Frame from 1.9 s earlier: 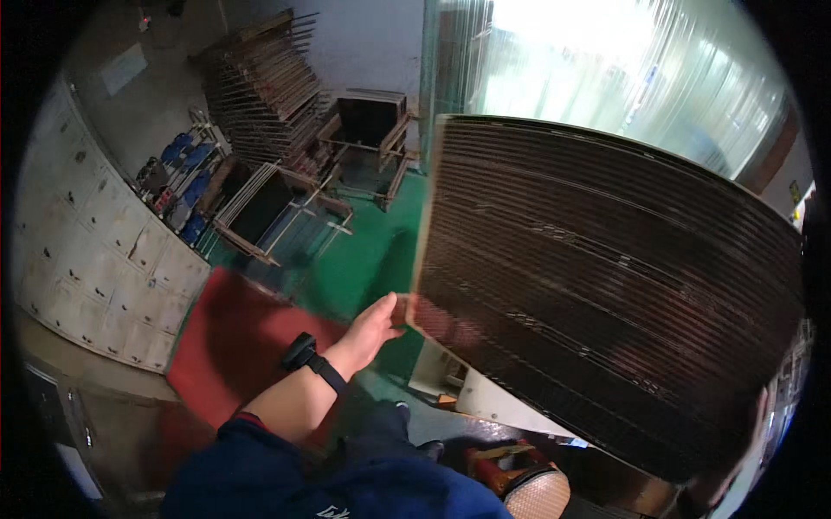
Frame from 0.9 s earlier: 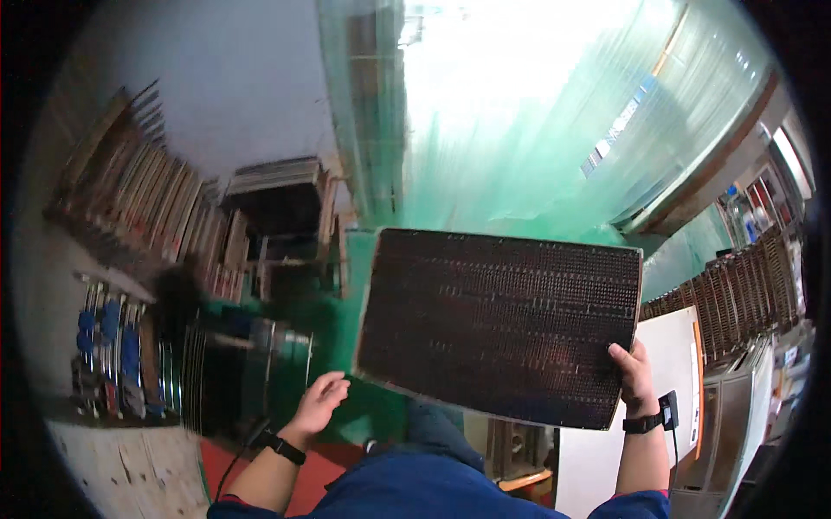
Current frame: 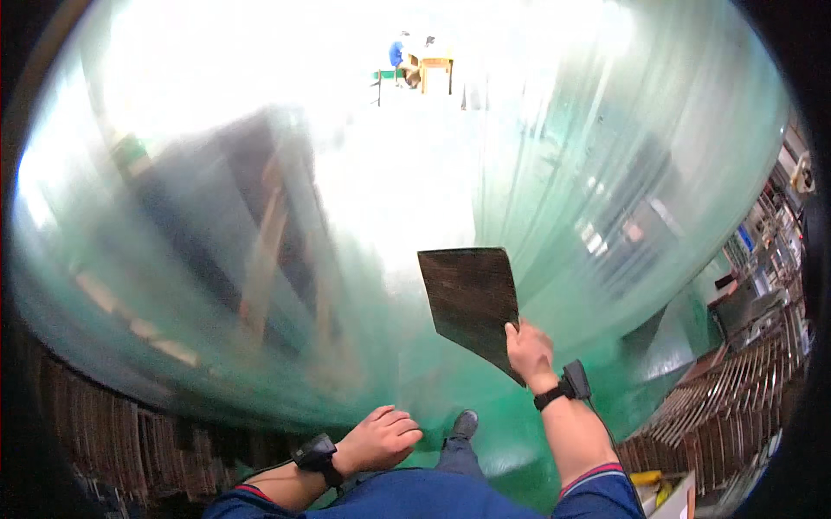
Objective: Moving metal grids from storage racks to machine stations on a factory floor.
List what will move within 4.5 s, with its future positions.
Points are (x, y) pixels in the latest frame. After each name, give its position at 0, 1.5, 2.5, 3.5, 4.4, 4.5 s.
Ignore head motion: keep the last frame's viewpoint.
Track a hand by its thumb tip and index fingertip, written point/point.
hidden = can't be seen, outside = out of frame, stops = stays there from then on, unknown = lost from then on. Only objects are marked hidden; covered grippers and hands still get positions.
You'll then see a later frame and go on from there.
dark perforated panel: (473, 304) (445, 142) (298, 74) (257, 93) (235, 98) (231, 100)
left hand: (404, 449)/(412, 436) (371, 156)/(368, 163) (295, 136)/(293, 143) (229, 86)/(227, 87) (219, 99)/(217, 102) (217, 107)/(216, 109)
right hand: (510, 327)/(517, 330) (454, 136)/(460, 137) (314, 65)/(312, 66) (261, 87)/(263, 88) (237, 92)/(239, 94) (233, 95)/(234, 97)

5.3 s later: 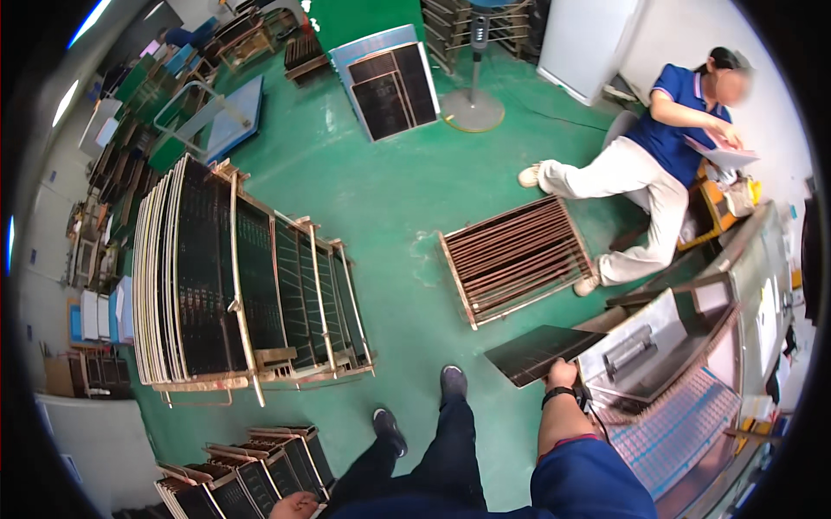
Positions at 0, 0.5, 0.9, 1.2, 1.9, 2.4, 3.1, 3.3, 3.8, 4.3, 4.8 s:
left hand: (307, 499)/(317, 495) (345, 503)/(344, 497) outside outside outside outside outside outside outside outside outside
right hand: (559, 356)/(556, 358) (566, 360)/(580, 355) (434, 385)/(438, 382) (262, 486)/(265, 481) outside outside outside outside outside outside outside

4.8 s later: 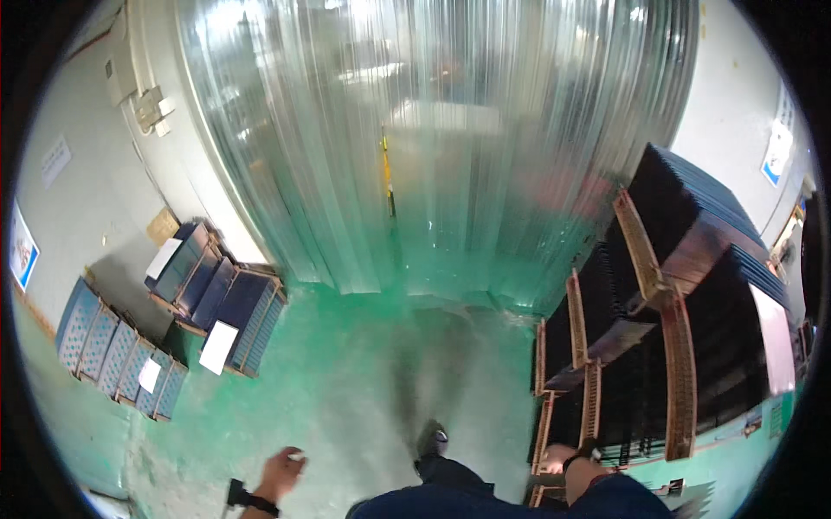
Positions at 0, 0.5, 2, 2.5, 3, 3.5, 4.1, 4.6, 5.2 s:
slotted metal rack with dark panels: hidden hidden (623, 264) (623, 264) (622, 270) (635, 213) (552, 107) (493, 98) (458, 111)
clear plastic strip curtain: (441, 143) (441, 143) (620, 191) (171, 490) stops
left hand: (302, 464)/(298, 457) (363, 290)/(361, 280) (495, 142)/(497, 143) (507, 146)/(509, 146) (549, 145)/(548, 147) (582, 161)/(585, 166) (571, 153)/(563, 153) (529, 106)/(523, 107) (497, 109)/(493, 113)
right hand: (538, 456)/(541, 464) (497, 209)/(495, 201) (554, 209)/(568, 213) (579, 237)/(582, 245) (585, 263)/(582, 267) (634, 217)/(631, 215) (533, 80)/(534, 82) (463, 101)/(460, 106) (449, 91)/(443, 90)

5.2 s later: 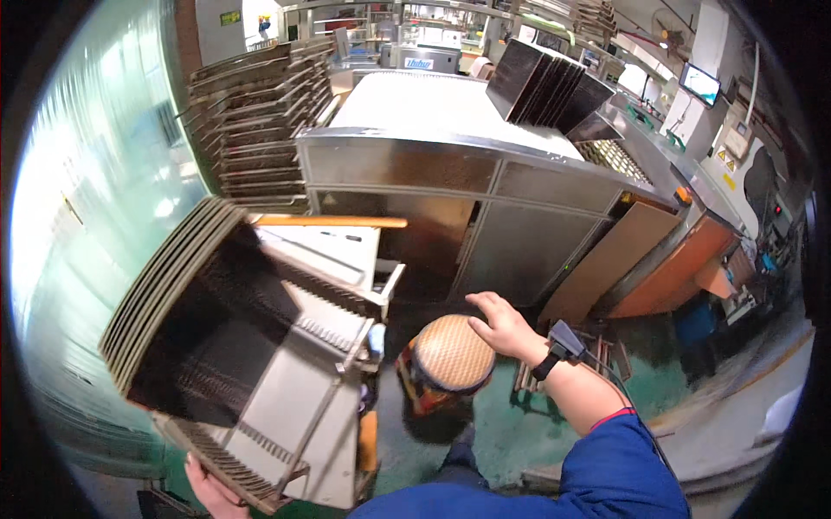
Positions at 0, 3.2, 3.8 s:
slotted metal rack with dark panels: (247, 357) (213, 382) (213, 382)
left hand: (189, 457)/(200, 447) (427, 357)/(419, 362) (357, 66)/(352, 52)

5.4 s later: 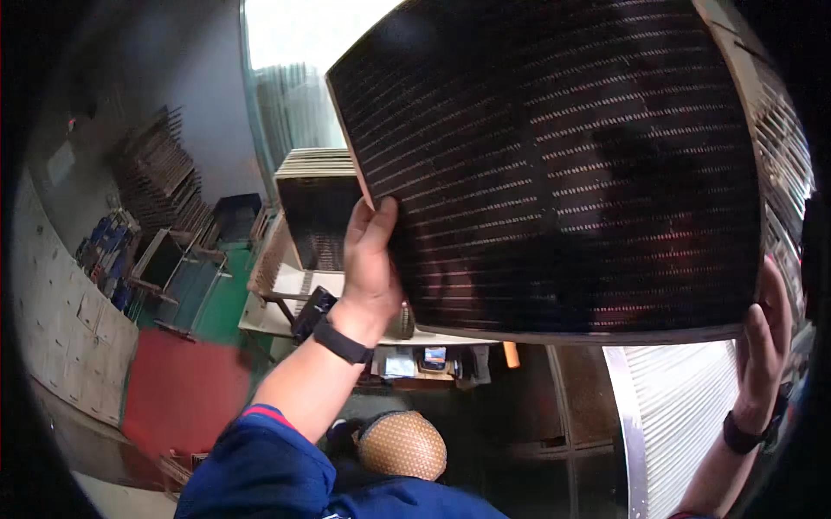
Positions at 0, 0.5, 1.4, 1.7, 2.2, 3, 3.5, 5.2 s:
bunch of black copper-edged panels: (552, 169) (310, 138) (318, 129) (325, 143) (327, 162) (332, 168) (334, 176) (332, 177)
left hand: (394, 198)/(403, 181) (242, 178)/(264, 167) (232, 149)/(235, 151) (239, 158)/(241, 152) (242, 164)/(242, 173) (249, 164)/(249, 167) (252, 168)/(248, 180) (253, 171)/(247, 181)
right hand: (771, 300)/(768, 249) (403, 113)/(446, 67) (472, 163)/(469, 147) (445, 190)/(445, 180) (427, 207)/(432, 197) (442, 209)/(445, 202) (427, 219)/(434, 212) (442, 220)/(449, 214)

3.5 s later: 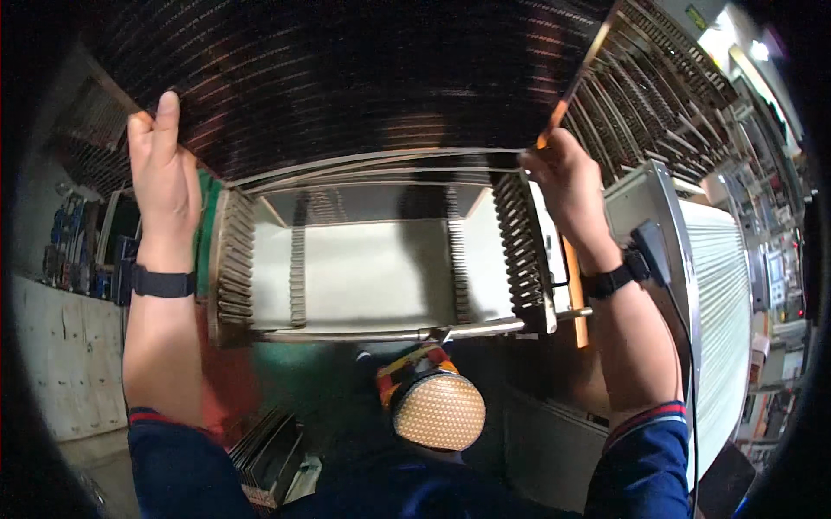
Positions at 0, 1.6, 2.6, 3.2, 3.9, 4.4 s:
bunch of black copper-edged panels: (351, 71) (347, 75) (356, 99) (359, 108) (339, 118) (349, 117)
left hand: (162, 98)/(161, 124) (159, 108)/(156, 130) (160, 124)/(162, 147) (146, 135)/(153, 148) (134, 145)/(134, 173) (147, 147)/(151, 174)
right hand: (527, 156)/(536, 143) (557, 166)/(567, 156) (554, 177)/(571, 152) (529, 186)/(539, 179) (548, 191)/(559, 176) (546, 194)/(565, 178)

